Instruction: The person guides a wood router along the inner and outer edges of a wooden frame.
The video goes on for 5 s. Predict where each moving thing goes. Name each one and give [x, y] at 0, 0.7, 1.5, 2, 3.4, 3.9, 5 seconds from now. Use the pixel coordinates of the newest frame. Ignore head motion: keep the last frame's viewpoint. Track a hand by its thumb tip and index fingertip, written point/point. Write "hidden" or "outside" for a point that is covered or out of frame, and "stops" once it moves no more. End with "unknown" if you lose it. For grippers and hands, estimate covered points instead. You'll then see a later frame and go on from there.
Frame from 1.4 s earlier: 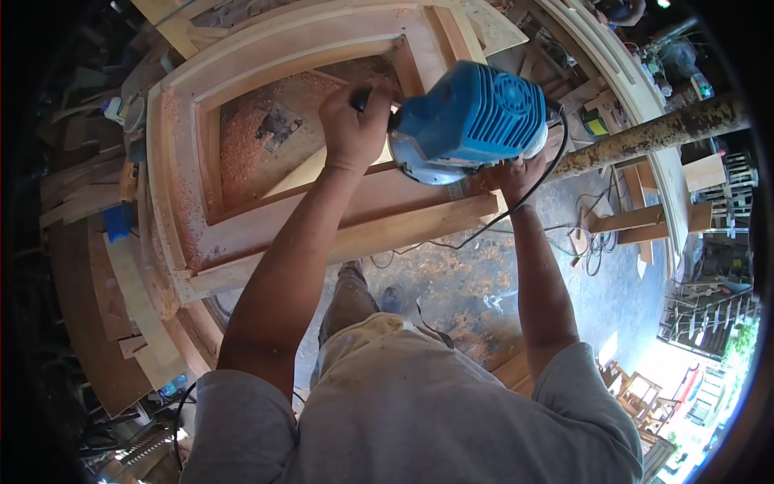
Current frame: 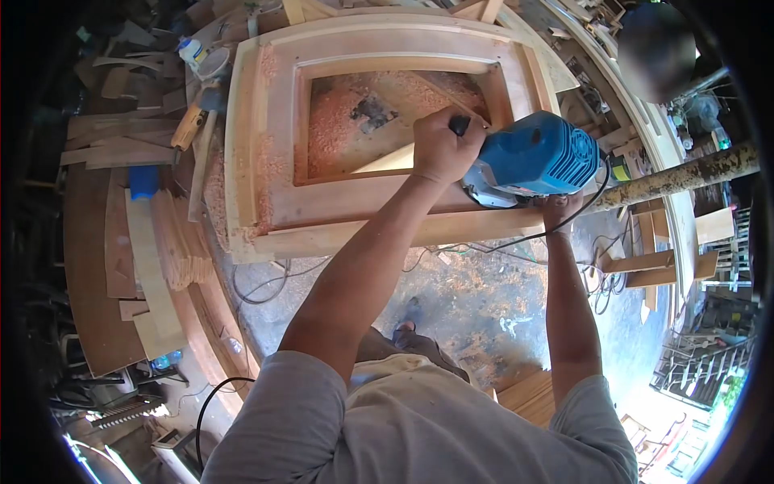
blue electric wood router: [532, 159] [366, 159] [277, 168] [270, 156] [281, 56] [289, 55] [280, 99]
left hand: [478, 118]/[467, 130] [281, 156]/[286, 168] [203, 183]/[219, 181] [201, 173]/[218, 177] [221, 46]/[229, 58] [224, 49]/[233, 58] [213, 110]/[224, 114]
right hand: [561, 178]/[558, 173] [422, 148]/[437, 130] [337, 148]/[355, 139] [330, 135]/[350, 124] [332, 18]/[346, 9] [342, 21]/[349, 8] [337, 80]/[355, 77]

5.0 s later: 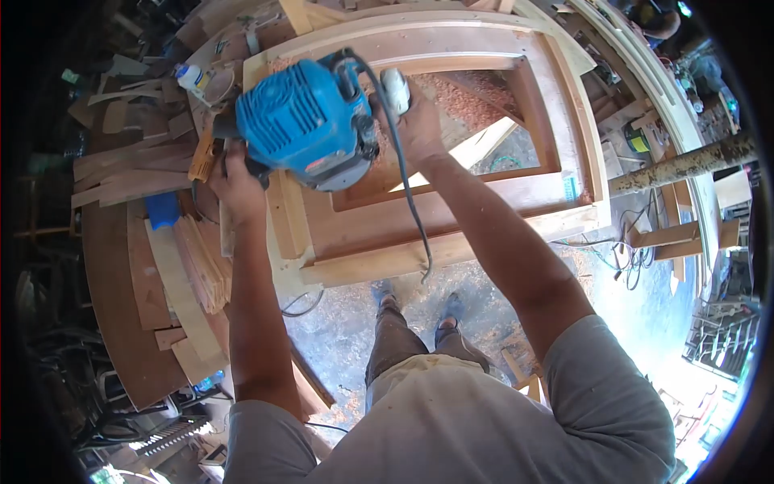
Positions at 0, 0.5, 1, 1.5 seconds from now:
blue electric wood router: [307, 123] [318, 168] [273, 191] [273, 179]
left hand: [232, 144]/[244, 145] [246, 198]/[240, 188] [258, 207]/[239, 202] [241, 193]/[233, 188]
right hand: [369, 97]/[384, 90] [381, 142]/[395, 123] [342, 168]/[333, 112] [398, 166]/[390, 69]

